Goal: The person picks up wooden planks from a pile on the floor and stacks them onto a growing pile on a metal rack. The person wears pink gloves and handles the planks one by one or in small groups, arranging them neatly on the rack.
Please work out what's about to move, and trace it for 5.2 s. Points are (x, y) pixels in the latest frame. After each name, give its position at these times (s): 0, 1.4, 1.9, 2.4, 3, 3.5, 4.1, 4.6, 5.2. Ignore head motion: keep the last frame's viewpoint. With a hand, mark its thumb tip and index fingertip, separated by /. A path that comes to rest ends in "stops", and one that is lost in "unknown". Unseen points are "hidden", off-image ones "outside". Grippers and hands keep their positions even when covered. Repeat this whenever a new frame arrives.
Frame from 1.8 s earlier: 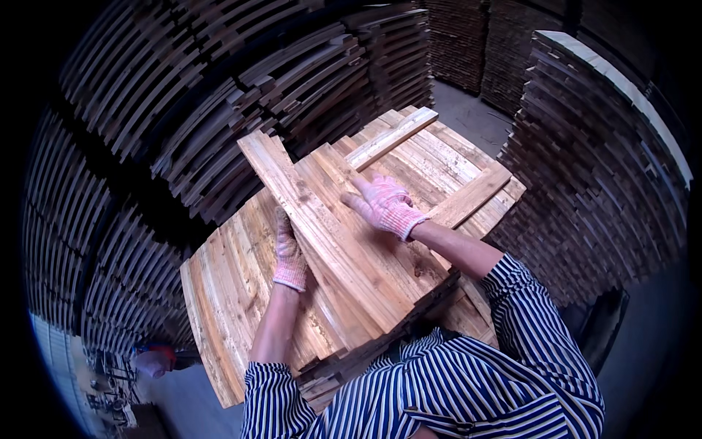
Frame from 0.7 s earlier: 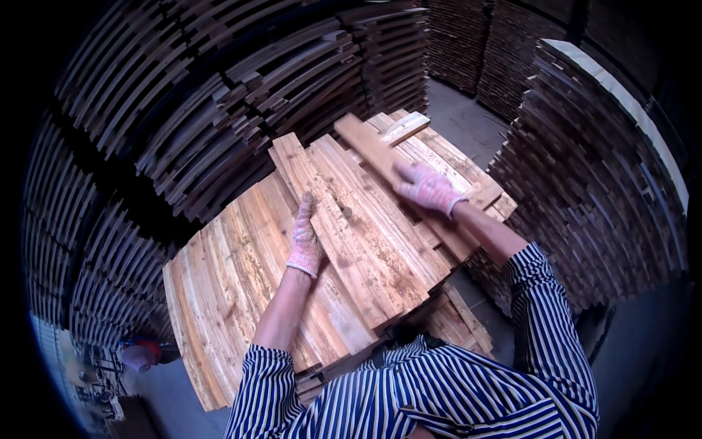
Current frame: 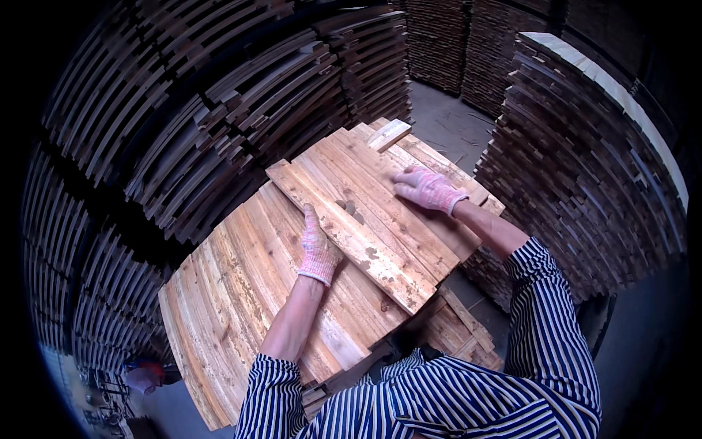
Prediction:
bundle of wooden planks: (351, 236) (257, 321) (257, 321) (257, 321) hidden hidden hidden hidden hidden
left hand: (305, 205)/(340, 201) (386, 351)/(379, 350) (395, 341)/(393, 344) (372, 330)/(373, 336) (337, 425)/(339, 425) outside outside (341, 426)/(345, 428) (324, 411)/(324, 411)
right hand: (398, 186)/(395, 174) (413, 166)/(415, 143) (391, 202)/(387, 179) (325, 349)/(322, 340) (312, 431)/(320, 428) (319, 425)/(328, 422) (321, 402)/(330, 401) (332, 397)/(336, 385) (334, 415)/(337, 407)

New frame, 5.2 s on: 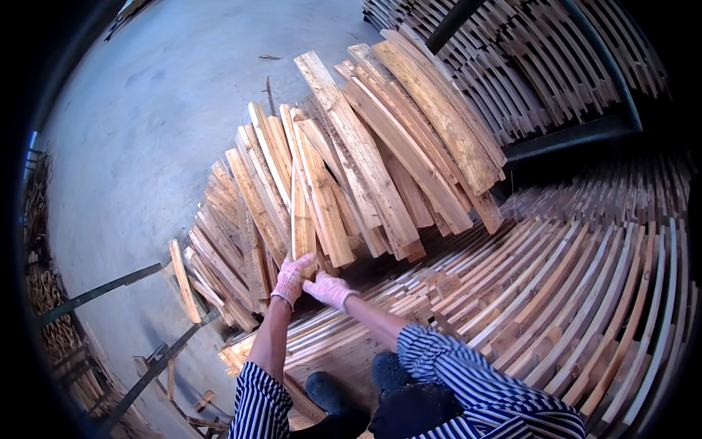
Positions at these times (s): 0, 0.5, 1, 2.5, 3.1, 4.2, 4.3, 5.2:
bundle of wooden planks: (303, 214) (305, 220) (308, 206) (355, 167) (300, 265) hidden hidden hidden
left hand: (313, 255)/(308, 247) (315, 257)/(311, 249) (300, 244)/(290, 235) (352, 202)/(360, 205) (296, 281)/(314, 276) unknown
right hand: (301, 281)/(317, 281) (361, 201)/(388, 185) (447, 106)/(477, 85) (367, 193)/(384, 189) (321, 264)/(308, 266) unknown

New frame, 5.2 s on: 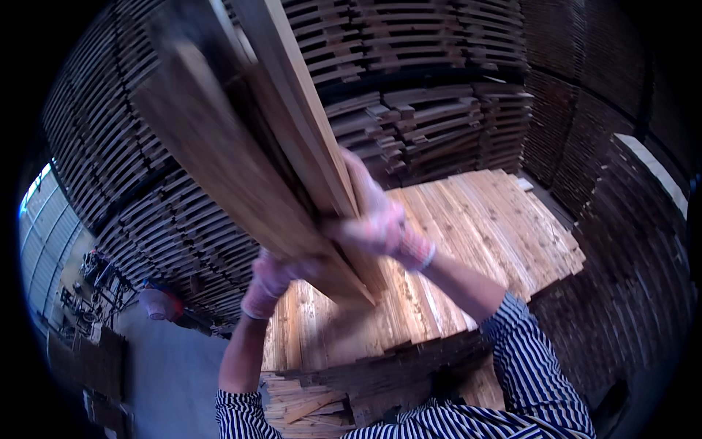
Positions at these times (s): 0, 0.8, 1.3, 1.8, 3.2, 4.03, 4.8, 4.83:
bundle of wooden planks: (280, 170) (464, 234) (461, 236) (473, 234) (421, 267) (419, 273) stops
wooden plank: hidden (502, 227) (548, 213) (555, 218) (555, 218) hidden hidden hidden
wooden plank: hidden hidden hidden hidden (542, 320) (492, 177) (475, 182) (475, 182)
wooden plank: hidden hidden hidden hidden hidden (339, 213) (354, 213) (354, 213)
left hand: (309, 267)/(300, 226) (429, 210)/(442, 199) (435, 211)/(448, 213) (453, 200)/(465, 208) (426, 279)/(416, 247) (336, 232)/(335, 203) (376, 195)/(364, 169) (388, 209)/(378, 184)
right hand: (323, 233)/(331, 145) (497, 232)/(504, 215) (548, 212)/(547, 206) (485, 235)/(491, 219) (550, 301)/(570, 297) (509, 187)/(490, 165) (432, 235)/(418, 205) (428, 249)/(411, 219)

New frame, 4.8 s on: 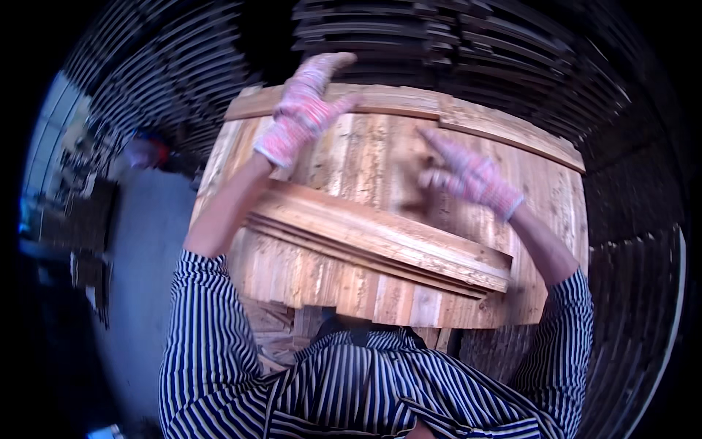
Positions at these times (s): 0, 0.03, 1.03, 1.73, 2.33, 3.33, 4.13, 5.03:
wooden plank: hidden hidden (511, 268) (508, 269) (526, 256) (526, 256) hidden hidden
wooden plank: hidden hidden (304, 255) (334, 245) (243, 241) (243, 241) (243, 241) hidden
wooden plank: hidden hidden (306, 244) (331, 234) (492, 179) (263, 279) stops
left hand: (360, 94)/(356, 52) (363, 125)/(362, 82) (272, 276)/(276, 224) (282, 266)/(287, 211) (474, 159)/(476, 156) (278, 398)/(286, 405) (350, 423)/(355, 424) outside
right hand: (420, 183)/(421, 128) (403, 203)/(402, 144) (535, 294)/(526, 258) (517, 291)/(510, 263) (458, 217)/(510, 171) (263, 338)/(243, 310) (276, 307)/(259, 302) (269, 321)/(256, 309)

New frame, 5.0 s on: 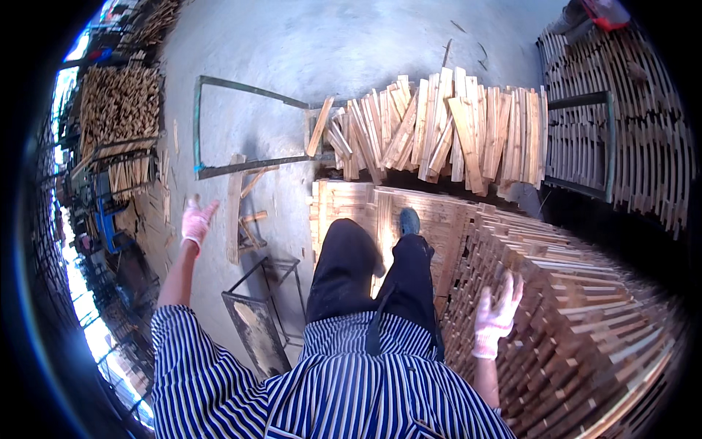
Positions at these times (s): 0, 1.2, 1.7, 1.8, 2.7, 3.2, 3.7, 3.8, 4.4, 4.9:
bundle of wooden planks: (403, 132) (403, 132) (403, 132) (403, 132) (402, 131) (373, 155) (409, 174) (425, 174) (450, 241) (432, 206)
left hand: (216, 205)/(196, 196) (204, 122)/(196, 108) (197, 129)/(188, 117) (197, 129)/(186, 118) (398, 147)/(401, 146) (361, 169)/(366, 172) (379, 192)/(397, 171) (404, 198)/(420, 178) (436, 240)/(449, 229) (439, 217)/(449, 198)
right hand: (489, 290)/(510, 273) (374, 281)/(379, 281) (365, 236)/(376, 233) (365, 219)/(375, 214) (395, 146)/(403, 154) (380, 157)/(374, 156) (380, 187)/(407, 176) (383, 195)/(428, 194) (416, 239)/(447, 255) (417, 268)/(426, 284)

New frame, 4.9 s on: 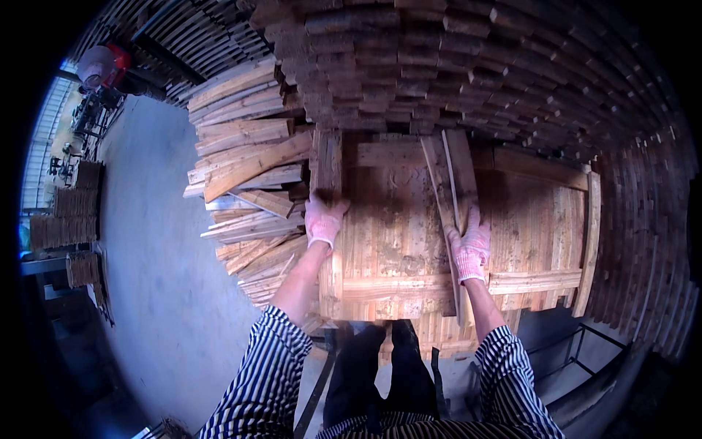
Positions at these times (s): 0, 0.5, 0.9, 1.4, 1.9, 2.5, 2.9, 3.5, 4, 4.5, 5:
bundle of wooden planks: (328, 219) (335, 228) (338, 240) stops
wooden plank: (457, 219) (450, 226) (403, 229) (321, 248) hidden hidden hidden hidden hidden hidden hidden
bundle of wooden planks: (294, 288) (294, 288) (294, 288) (294, 288) (294, 288) (297, 296) (297, 299) (297, 334) (243, 317) (196, 137) (464, 133)
left hand: (346, 204)/(313, 192) (332, 201)/(310, 187) (337, 215)/(332, 218) (289, 260)/(294, 253) (304, 296)/(322, 290) (297, 311)/(308, 291) (293, 322)/(302, 309) (304, 357)/(314, 345) (231, 352)/(242, 329) (237, 254)/(240, 244) (421, 216)/(408, 159)
right hand: (446, 231)/(475, 207) (353, 234)/(375, 207) (384, 222)/(408, 200) (297, 243)/(303, 213) (296, 282)/(281, 266) (307, 303)/(304, 279) (285, 311)/(301, 305) (281, 354)/(295, 335) (303, 399)/(278, 342) (261, 321)/(277, 188) (428, 235)/(442, 190)

